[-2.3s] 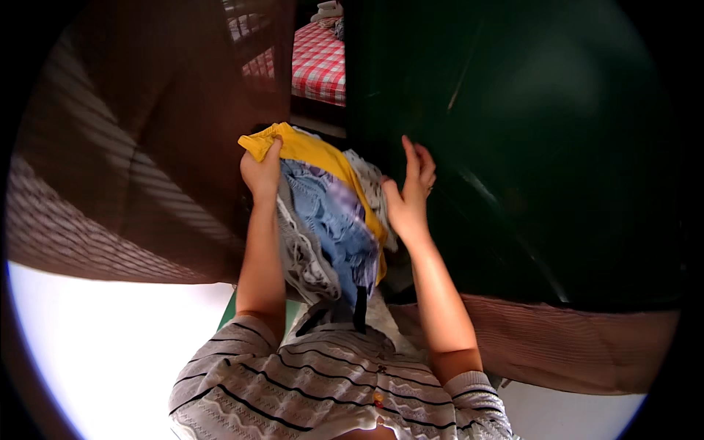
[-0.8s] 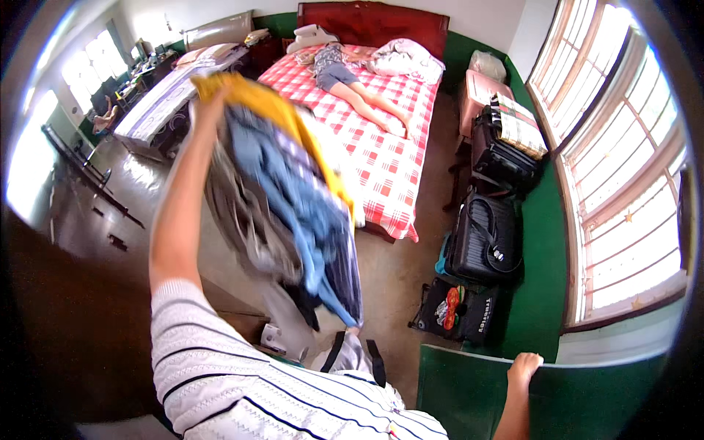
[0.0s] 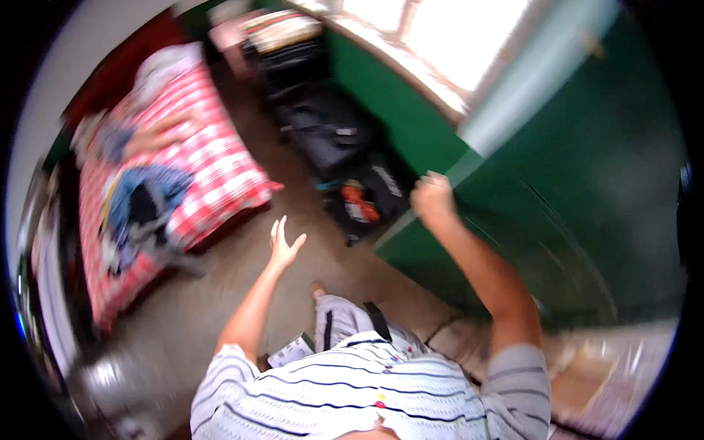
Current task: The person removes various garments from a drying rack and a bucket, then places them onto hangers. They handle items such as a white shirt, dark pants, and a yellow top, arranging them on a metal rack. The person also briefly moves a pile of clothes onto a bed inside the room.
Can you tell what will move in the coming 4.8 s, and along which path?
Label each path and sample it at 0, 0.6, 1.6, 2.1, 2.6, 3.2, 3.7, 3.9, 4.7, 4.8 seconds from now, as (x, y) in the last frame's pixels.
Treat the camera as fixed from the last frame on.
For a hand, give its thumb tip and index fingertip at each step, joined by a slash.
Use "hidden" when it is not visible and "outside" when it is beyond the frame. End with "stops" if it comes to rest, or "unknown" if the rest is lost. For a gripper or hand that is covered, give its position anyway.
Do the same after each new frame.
green door: (561, 220) (531, 152) (472, 180) hidden hidden hidden hidden hidden hidden hidden
brown striped mesh curtain: (561, 379) (561, 379) (617, 300) (616, 340) hidden hidden hidden hidden hidden hidden
yellow bucket: hidden (500, 415) (500, 415) (500, 415) (500, 415) (500, 415) (500, 415) (494, 414) (489, 407) (486, 408)
blue denim garment: hidden hidden hidden (483, 409) (483, 409) (483, 409) (483, 409) (483, 409) (507, 429) (513, 435)
left hand: (304, 234)/(281, 212) (376, 102)/(369, 93) (338, 194)/(328, 184) (448, 196)/(437, 186) (458, 291)/(450, 290) (497, 418)/(498, 419) (476, 408)/(489, 404) (475, 405)/(483, 402) (491, 430)/(492, 430) (497, 436)/(498, 436)
right hand: (421, 203)/(423, 205) (551, 385)/(563, 396) (631, 343)/(633, 328) (582, 388)/(598, 351) outside/(540, 437) (470, 421)/(471, 421) (458, 409)/(458, 409) (471, 405)/(467, 404) (460, 417)/(457, 418) (459, 418)/(456, 418)

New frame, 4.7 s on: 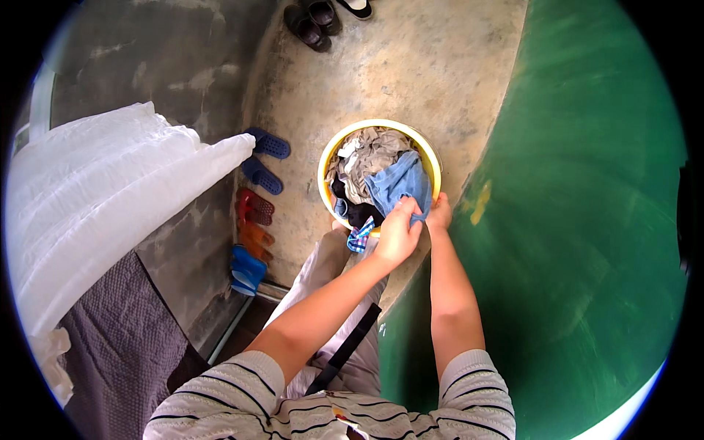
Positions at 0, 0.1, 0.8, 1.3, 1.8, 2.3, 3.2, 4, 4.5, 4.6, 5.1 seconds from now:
yellow bucket: (378, 178) (386, 177) (363, 174) stops
blue denim garment: (399, 186) (409, 188) (398, 234) (409, 190) (409, 190) hidden hidden hidden hidden hidden hidden
taupe printed T-shirt: (371, 158) (371, 158) (371, 158) (387, 149) (394, 204) (401, 421) outside outside outside (198, 439) (204, 429)
left hand: (421, 226)/(421, 216) (429, 239)/(430, 231) (388, 280)/(380, 272) (390, 175)/(384, 156) (371, 258)/(375, 238) unknown
right hand: (434, 199)/(438, 199) (436, 198)/(439, 196) (425, 236)/(433, 228) (385, 215)/(394, 191) (412, 211)/(410, 203) (393, 225)/(354, 208) unknown

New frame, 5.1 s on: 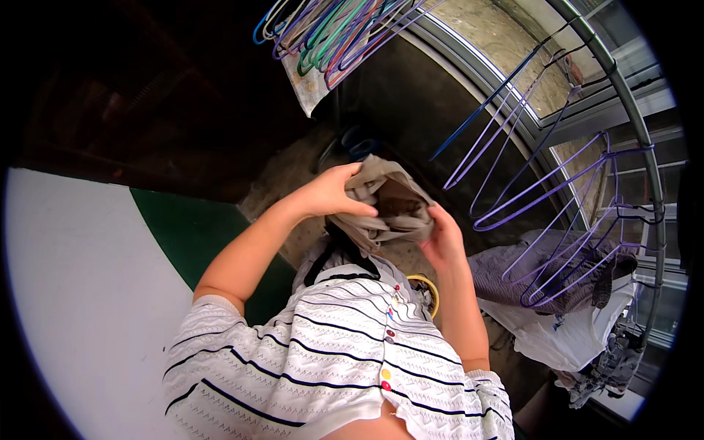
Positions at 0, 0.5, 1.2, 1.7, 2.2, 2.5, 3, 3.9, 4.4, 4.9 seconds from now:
taupe printed T-shirt: (385, 205) (375, 199) (386, 205) (403, 214) (396, 203) (405, 210) (400, 200) (407, 200) (417, 235) (421, 220)
left hand: (371, 205)/(375, 179) (358, 155)/(387, 169) (356, 170)/(375, 174) (359, 224)/(359, 205) (381, 179)/(407, 183) (369, 204)/(373, 194) (371, 145)/(420, 166) (388, 152)/(421, 167) (410, 219)/(431, 223) (366, 199)/(370, 198)
right hand: (429, 208)/(416, 200) (400, 226)/(408, 215) (418, 221)/(433, 195) (461, 227)/(446, 204) (414, 227)/(409, 222) (465, 224)/(439, 201) (443, 215)/(417, 208) (446, 229)/(433, 230) (408, 214)/(412, 200) (486, 227)/(475, 209)

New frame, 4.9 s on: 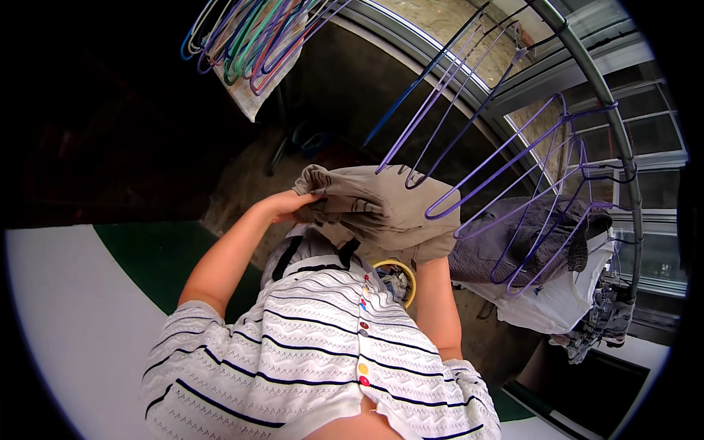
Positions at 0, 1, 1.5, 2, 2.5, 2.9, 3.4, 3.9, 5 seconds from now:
taupe printed T-shirt: (380, 209) (348, 194) (350, 200) (353, 206) (324, 175) (346, 177) (360, 211) (369, 187) (368, 191)
left hand: (321, 195)/(326, 193) (328, 190)/(359, 185) (328, 202)/(342, 196) (310, 175)/(309, 184) (343, 174)/(350, 174) (339, 177)/(344, 153) (305, 201)/(311, 193) (330, 165)/(330, 173) (349, 145)/(375, 154)
right hand: (447, 207)/(433, 190) (394, 209)/(387, 200) (410, 181)/(379, 181) (422, 215)/(423, 208) (396, 219)/(399, 206) (348, 186)/(350, 176) (414, 200)/(412, 194) (449, 193)/(450, 191) (372, 222)/(384, 225)

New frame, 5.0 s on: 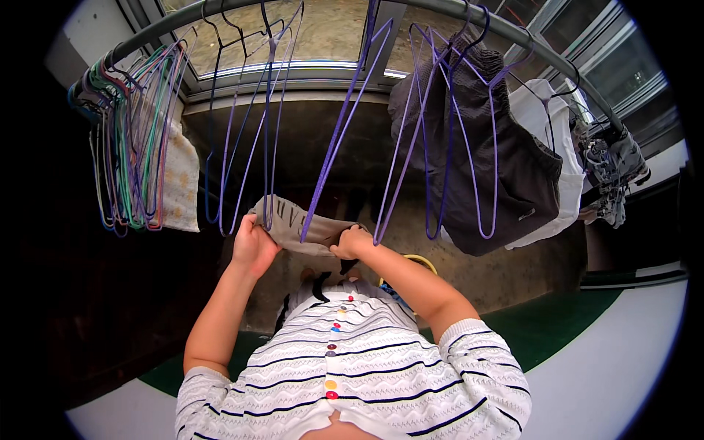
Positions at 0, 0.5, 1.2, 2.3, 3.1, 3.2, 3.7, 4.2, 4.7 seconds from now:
taupe printed T-shirt: (305, 229) (330, 224) (352, 225) (337, 244) (372, 240) (380, 243) (380, 259) (388, 263) (393, 250)
light purple hanger: (475, 121) (475, 121) (475, 121) (503, 174) (487, 230) (485, 233) (417, 258) (424, 259) (434, 253)
left hand: (255, 212)/(279, 202) (281, 212)/(306, 204) (279, 190)/(302, 182) (333, 228)/(322, 227) (361, 250)/(369, 242) (368, 253)/(376, 244) (353, 252)/(357, 248) (363, 254)/(372, 244) (350, 240)/(352, 229)
right hand: (332, 248)/(349, 241) (369, 220)/(377, 216) (423, 247)/(422, 237) (475, 235)/(482, 236) (482, 237)/(471, 250) (477, 236)/(467, 249) (430, 258)/(427, 265) (434, 260)/(435, 262) (437, 251)/(442, 252)

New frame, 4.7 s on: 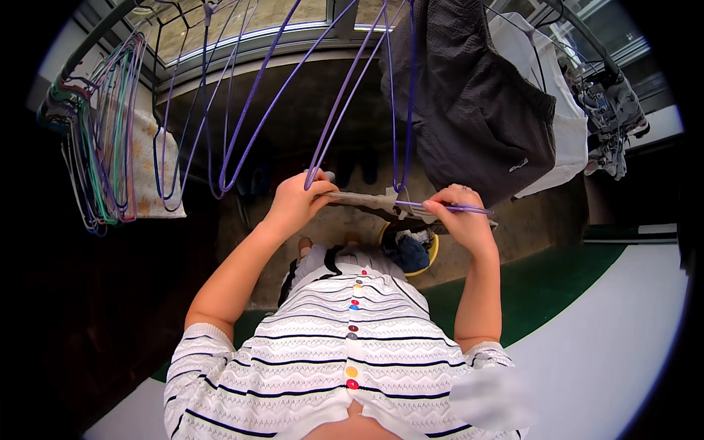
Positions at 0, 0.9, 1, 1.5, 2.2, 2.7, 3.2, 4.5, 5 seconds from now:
blue denim garment: (411, 254) (411, 254) (411, 254) (411, 254) (411, 254) (411, 254) (411, 254) (428, 270) (416, 268)
taupe printed T-shirt: (380, 207) (381, 218) (374, 217) (406, 215) (465, 140) (416, 174) stops
light purple hanger: (424, 206) (370, 188) (381, 194) (455, 204) (498, 37) hidden hidden hidden hidden
left hand: (333, 201)/(334, 189) (312, 189)/(309, 181) (322, 191)/(318, 184) (333, 173)/(328, 162) (328, 198)/(332, 168) (369, 235)/(370, 216) (379, 255)/(384, 250) (404, 239)/(412, 238) (403, 251)/(396, 245)
right hand: (428, 204)/(433, 205) (482, 209)/(484, 207) (470, 214)/(476, 198) (489, 216)/(487, 218) (518, 53)/(512, 50) (527, 213)/(517, 196) (392, 260)/(402, 264) (429, 286)/(437, 295) (400, 270)/(406, 266)

